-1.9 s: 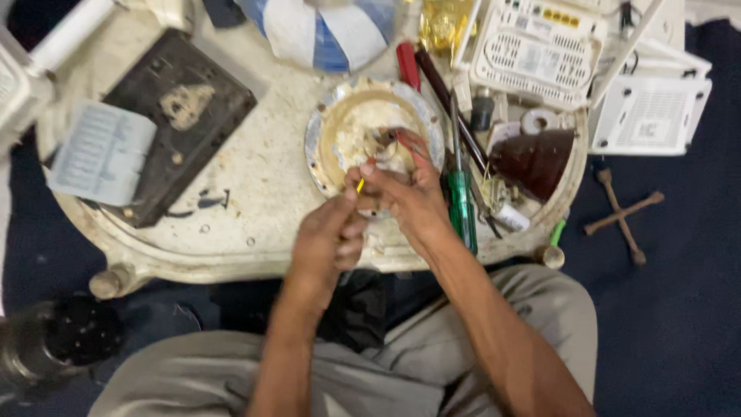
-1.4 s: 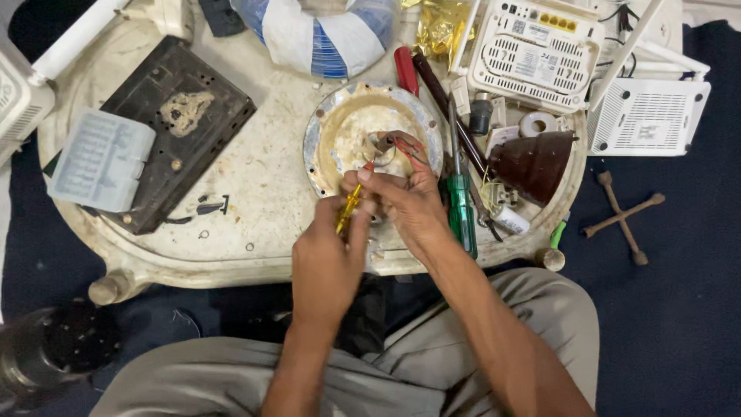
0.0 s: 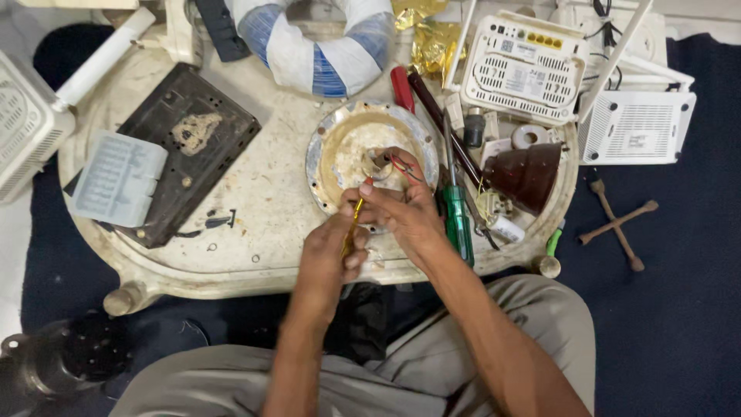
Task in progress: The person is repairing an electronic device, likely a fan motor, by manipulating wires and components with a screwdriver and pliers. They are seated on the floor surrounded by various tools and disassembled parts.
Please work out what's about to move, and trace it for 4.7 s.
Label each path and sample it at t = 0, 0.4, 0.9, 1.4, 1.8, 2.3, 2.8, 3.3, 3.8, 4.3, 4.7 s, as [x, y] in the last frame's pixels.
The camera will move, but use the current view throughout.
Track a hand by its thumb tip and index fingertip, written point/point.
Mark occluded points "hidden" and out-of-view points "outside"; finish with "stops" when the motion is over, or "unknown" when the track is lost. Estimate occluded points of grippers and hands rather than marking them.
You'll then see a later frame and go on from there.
yellow tester screwdriver: [353, 225] [350, 228] [345, 210] [352, 211] [347, 213] [351, 211] [351, 209] [344, 217] [341, 209] [347, 213] [350, 207]
left hand: [346, 216]/[367, 225] [347, 209]/[371, 220] [335, 197]/[343, 223] [347, 203]/[353, 231] [352, 210]/[351, 211] [343, 209]/[352, 213] [352, 203]/[353, 197] [356, 202]/[345, 197] [334, 195]/[337, 210] [342, 199]/[352, 225] [348, 211]/[353, 208]

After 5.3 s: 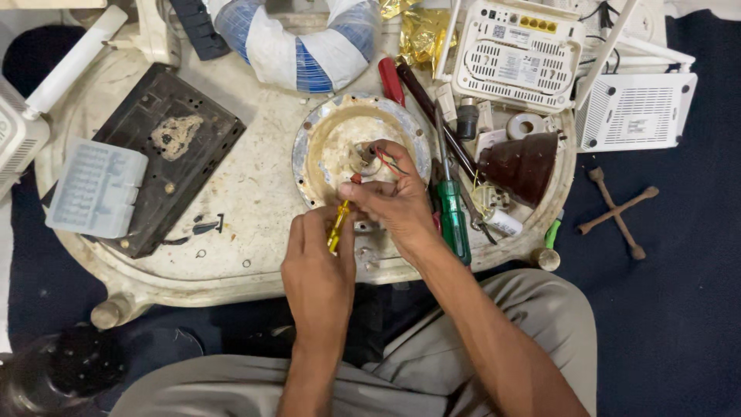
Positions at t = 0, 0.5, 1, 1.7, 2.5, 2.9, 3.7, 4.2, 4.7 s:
yellow tester screwdriver: [338, 225] [336, 218] [331, 219] [339, 213] [340, 210] [333, 216] [326, 210] [336, 211] [337, 208]
left hand: [349, 215]/[335, 209] [346, 215]/[332, 209] [345, 211]/[328, 210] [333, 201]/[337, 219] [334, 204]/[342, 225] [342, 215]/[338, 216] [334, 207]/[330, 211] [328, 201]/[341, 210] [340, 218]/[331, 219]

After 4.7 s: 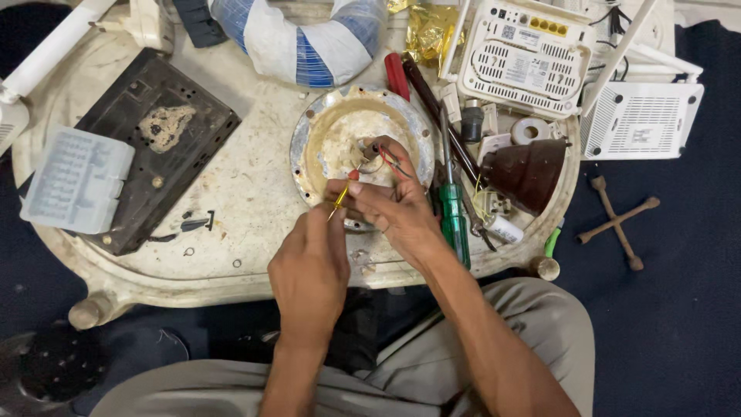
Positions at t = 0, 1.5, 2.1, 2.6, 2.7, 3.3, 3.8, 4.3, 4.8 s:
yellow tester screwdriver: [336, 205] [334, 199] [325, 205] [332, 205] [331, 210] [342, 223] [414, 233] [409, 237] [415, 252]
small red sleeve: [353, 175] [352, 166] [355, 163] [355, 164] [354, 164] [357, 165] [379, 170] [374, 173] hidden
left hand: [339, 216]/[329, 217] [336, 212]/[325, 204] [340, 207]/[317, 199] [330, 195]/[345, 196] [339, 208]/[331, 204] [317, 204]/[322, 213] [361, 163]/[359, 142] [359, 168]/[351, 160] [358, 164]/[353, 164]
right hand: [355, 188]/[372, 139] [356, 175]/[371, 136] [353, 175]/[362, 141] [357, 176]/[372, 131] [357, 176]/[375, 130] [356, 175]/[367, 129] [383, 181]/[373, 136] [376, 180]/[368, 142] [371, 183]/[368, 138]

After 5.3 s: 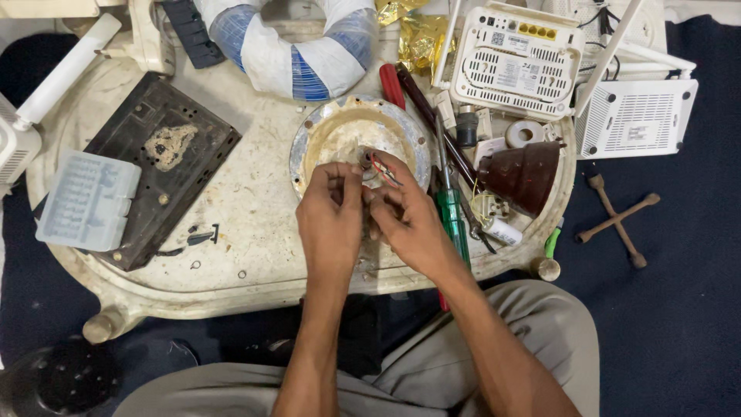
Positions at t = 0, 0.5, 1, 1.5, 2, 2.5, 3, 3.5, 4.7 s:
yellow tester screwdriver: hidden hidden hidden hidden hidden [392, 197] [388, 205] [397, 239] [395, 183]
small translucent washer: hidden hidden hidden [366, 170] [363, 171] [358, 183] [347, 191] [344, 186] [349, 166]
left hand: [353, 171]/[355, 178] [351, 161]/[353, 174] [349, 161]/[352, 177] [345, 163]/[348, 171] [339, 171]/[345, 179] [327, 194]/[317, 185] [335, 191]/[329, 183] [334, 192]/[331, 181] [317, 238]/[320, 232]
right hand: [371, 203]/[370, 155] [375, 207]/[373, 151] [374, 195]/[371, 156] [377, 183]/[370, 154] [374, 187]/[369, 155] [362, 195]/[367, 175] [352, 213]/[356, 185] [352, 201]/[351, 191] [361, 173]/[370, 156]

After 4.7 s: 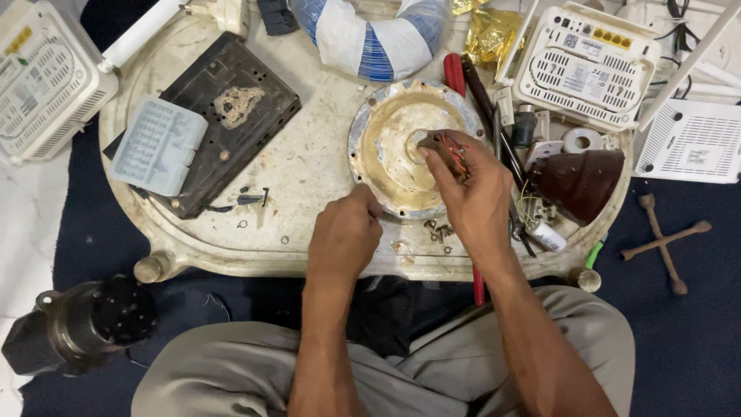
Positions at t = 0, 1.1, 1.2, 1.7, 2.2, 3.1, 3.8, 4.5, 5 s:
yellow tester screwdriver: [461, 169] [467, 173] [464, 173] [460, 169] [458, 170] [451, 220] [393, 185] [392, 189] [397, 184]
small red sleeve: hidden hidden hidden hidden hidden [477, 185] [458, 180] [439, 176] [464, 192]
left hand: [368, 215]/[372, 210] [439, 145]/[442, 114] [436, 146]/[438, 121] [434, 150]/[439, 125] [439, 144]/[434, 123] [453, 246]/[441, 218] [385, 200]/[379, 184] [384, 202]/[380, 188] [384, 194]/[384, 183]
right hand: [428, 154]/[439, 139] [430, 175]/[449, 133] [431, 174]/[446, 130] [431, 176]/[444, 138] [430, 179]/[447, 131] [490, 167]/[462, 158] [447, 169]/[458, 134] [442, 180]/[441, 166] [464, 207]/[468, 176]

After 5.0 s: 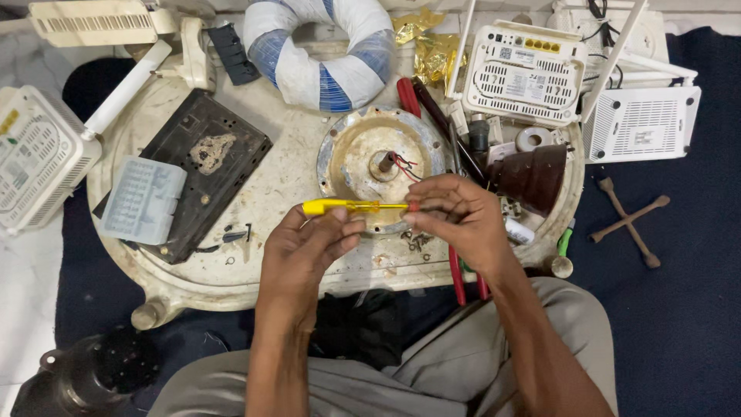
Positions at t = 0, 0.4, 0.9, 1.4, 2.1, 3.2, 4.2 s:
yellow tester screwdriver: [351, 207] [340, 204] [316, 199] [301, 192] [369, 177] [339, 203] [398, 209]
left hand: [337, 218]/[339, 208] [374, 212]/[378, 191] [354, 203]/[360, 194] [347, 196]/[352, 186] [369, 218]/[356, 206] [362, 211]/[352, 193] [415, 212]/[398, 197]
right hand: [416, 219]/[415, 192] [407, 233]/[406, 205] [406, 227]/[405, 209] [415, 216]/[413, 191] [353, 258]/[357, 255] [406, 215]/[398, 197] [437, 217]/[442, 197]

